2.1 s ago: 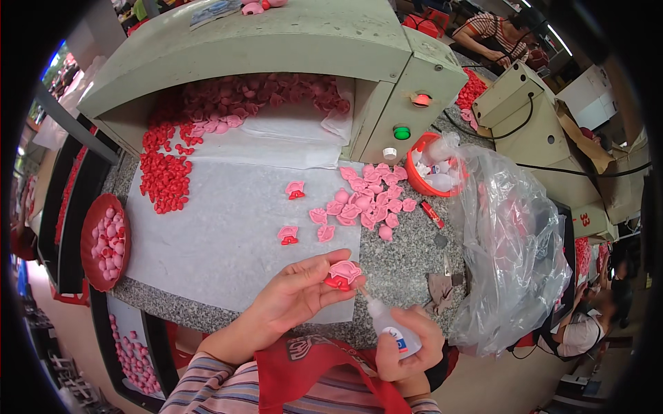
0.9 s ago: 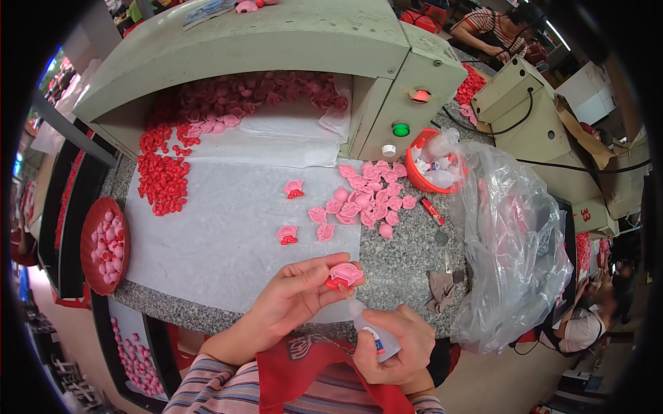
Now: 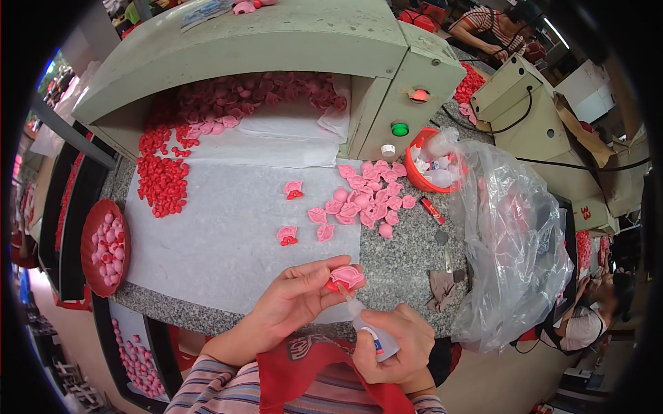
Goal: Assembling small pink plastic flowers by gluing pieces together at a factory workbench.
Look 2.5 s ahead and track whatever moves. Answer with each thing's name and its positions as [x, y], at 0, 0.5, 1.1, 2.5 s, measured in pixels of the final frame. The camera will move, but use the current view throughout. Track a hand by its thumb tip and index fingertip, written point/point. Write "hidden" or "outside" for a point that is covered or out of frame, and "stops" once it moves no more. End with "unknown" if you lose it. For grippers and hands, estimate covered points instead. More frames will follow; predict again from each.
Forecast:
small white glue bottle: [375, 334] [376, 334] [390, 329] [390, 326]
right hand: [362, 328]/[372, 309] [364, 328]/[373, 310] [376, 323]/[388, 305] [378, 320]/[389, 302]

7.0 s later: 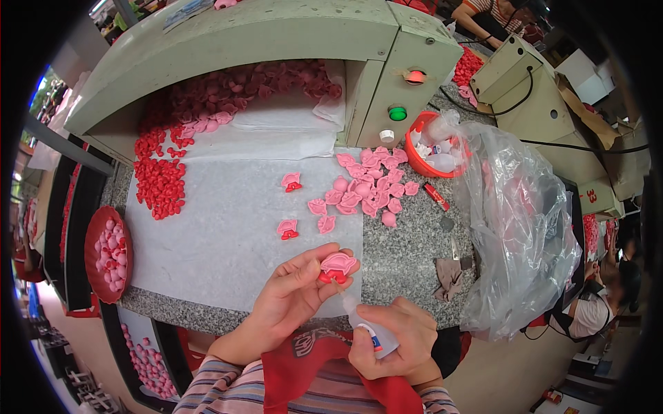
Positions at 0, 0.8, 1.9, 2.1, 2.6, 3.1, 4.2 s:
pink plastic half-shell with red feet: hidden hidden [352, 266] [355, 268] [356, 276] [356, 281] [355, 289]
small white glue bottle: [372, 332] [449, 229] stops
pink domed plastic half-shell: [388, 219] [388, 219] [366, 274] [364, 281] [362, 283] [363, 285] [360, 292]
right hand: [364, 327]/[367, 307] [444, 237]/[455, 231] [364, 283]/[379, 263] [359, 291]/[374, 274] [358, 294]/[371, 279] [362, 294]/[370, 284] [355, 297]/[364, 298]

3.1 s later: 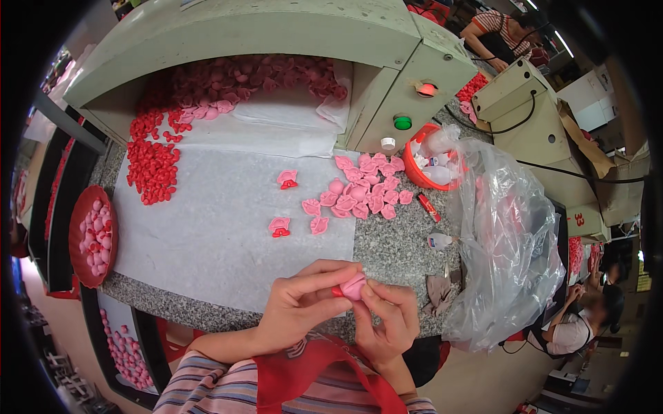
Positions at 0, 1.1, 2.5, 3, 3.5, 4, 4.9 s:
pink plastic half-shell with red feet: [348, 285] [347, 293] [335, 293] [339, 293] [338, 301] [342, 303] [347, 305]
pink domed plastic half-shell: [354, 289] [351, 296] [338, 298] [343, 297] [338, 304] [342, 306] [350, 301]
left hand: [341, 303]/[355, 270] [342, 309]/[355, 287] [330, 303]/[338, 291] [338, 308]/[348, 278] [339, 325]/[343, 289] [344, 328]/[348, 294] [333, 303]/[358, 279]
right hand: [352, 298]/[362, 289] [345, 301]/[356, 302] [331, 309]/[353, 293] [344, 307]/[363, 292] [342, 314]/[363, 303] [348, 318]/[363, 302] [365, 292]/[341, 285]

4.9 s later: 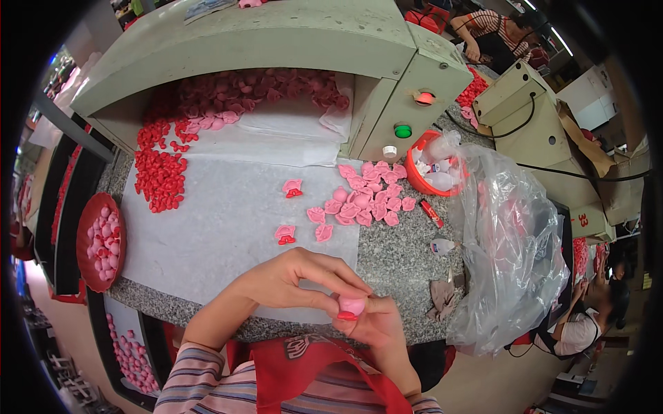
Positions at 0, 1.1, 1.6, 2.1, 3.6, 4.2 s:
pink plastic half-shell with red feet: [350, 308] [340, 318] [333, 293] [328, 284] [322, 298] [343, 308]
pink domed plastic half-shell: [353, 304] [341, 313] [334, 286] [330, 283] [323, 294] [343, 302]
left hand: [336, 306]/[360, 283] [329, 330]/[330, 319] [318, 292]/[324, 284] [308, 278]/[322, 270] [331, 322]/[333, 290] [349, 324]/[347, 282]
right hand: [368, 296]/[344, 289] [348, 298]/[331, 298] [343, 292]/[328, 293] [329, 298]/[342, 292] [335, 300]/[343, 297] [313, 352]/[343, 237]

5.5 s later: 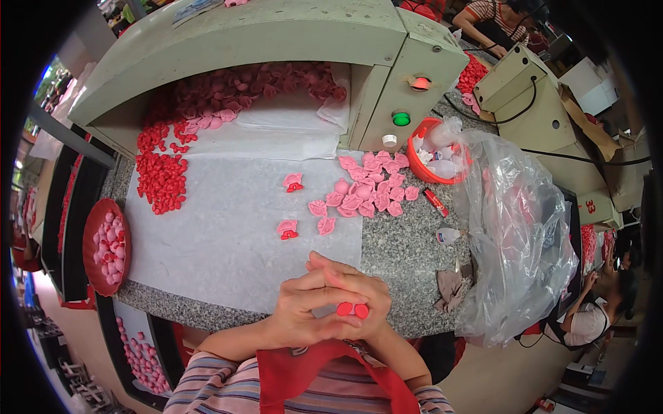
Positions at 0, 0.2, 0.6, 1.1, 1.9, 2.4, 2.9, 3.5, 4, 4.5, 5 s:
pink plastic half-shell with red feet: [351, 309] [356, 312] [355, 267] [345, 281] [344, 299] [345, 302] [319, 280] [318, 280] [327, 279] [328, 276] [336, 287]
pink domed plastic half-shell: hidden hidden [351, 265] [338, 281] [337, 297] [339, 300] [324, 286] [321, 286] [331, 287] stops
left hand: [353, 322]/[360, 298] [357, 325]/[364, 301] [349, 294]/[349, 252] [339, 297]/[348, 260] [347, 322]/[351, 292] [350, 322]/[352, 295] [311, 289]/[327, 276] [311, 293]/[327, 279] [320, 287]/[336, 273] [324, 286]/[337, 271] [341, 309]/[346, 277]
right hand: [314, 328]/[324, 267] [321, 336]/[326, 269] [363, 271]/[358, 237] [348, 314]/[365, 239] [303, 329]/[329, 239] [301, 318]/[323, 263] [323, 302]/[357, 274] [325, 294]/[340, 289] [323, 296]/[343, 282] [329, 292]/[343, 280] [340, 300]/[354, 295]

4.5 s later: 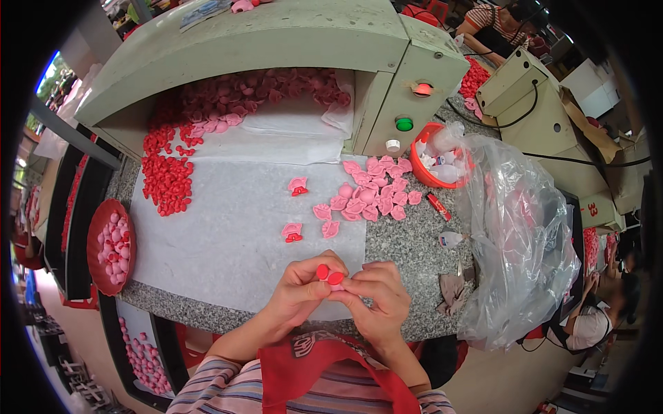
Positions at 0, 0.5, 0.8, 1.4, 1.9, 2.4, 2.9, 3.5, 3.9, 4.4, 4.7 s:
small white glue bottle: [450, 239] [450, 239] [450, 239] [450, 239] [450, 239] [450, 239] [450, 239] [450, 239] [448, 239] [414, 296] [394, 332]
pink plastic half-shell with red feet: [298, 186] [298, 186] [298, 186] [298, 186] [298, 186] [298, 186] [298, 186] [301, 190] [328, 242] [342, 269] [344, 273]
left hand: [327, 287]/[340, 273] [344, 310]/[350, 278] [346, 311]/[351, 278] [345, 291]/[342, 267] [341, 301]/[340, 270] [340, 300]/[336, 273] [105, 237]/[99, 237] [301, 188]/[296, 187] [317, 226]/[329, 224] [321, 255]/[346, 243] [320, 264]/[343, 247]
right hand: [333, 293]/[346, 281] [343, 302]/[357, 296] [346, 301]/[362, 291] [342, 300]/[351, 269] [351, 284]/[338, 270] [343, 290]/[337, 273] [322, 278]/[320, 261] [439, 269]/[463, 260] [440, 244]/[452, 240] [412, 299]/[417, 276] [379, 331]/[396, 310]

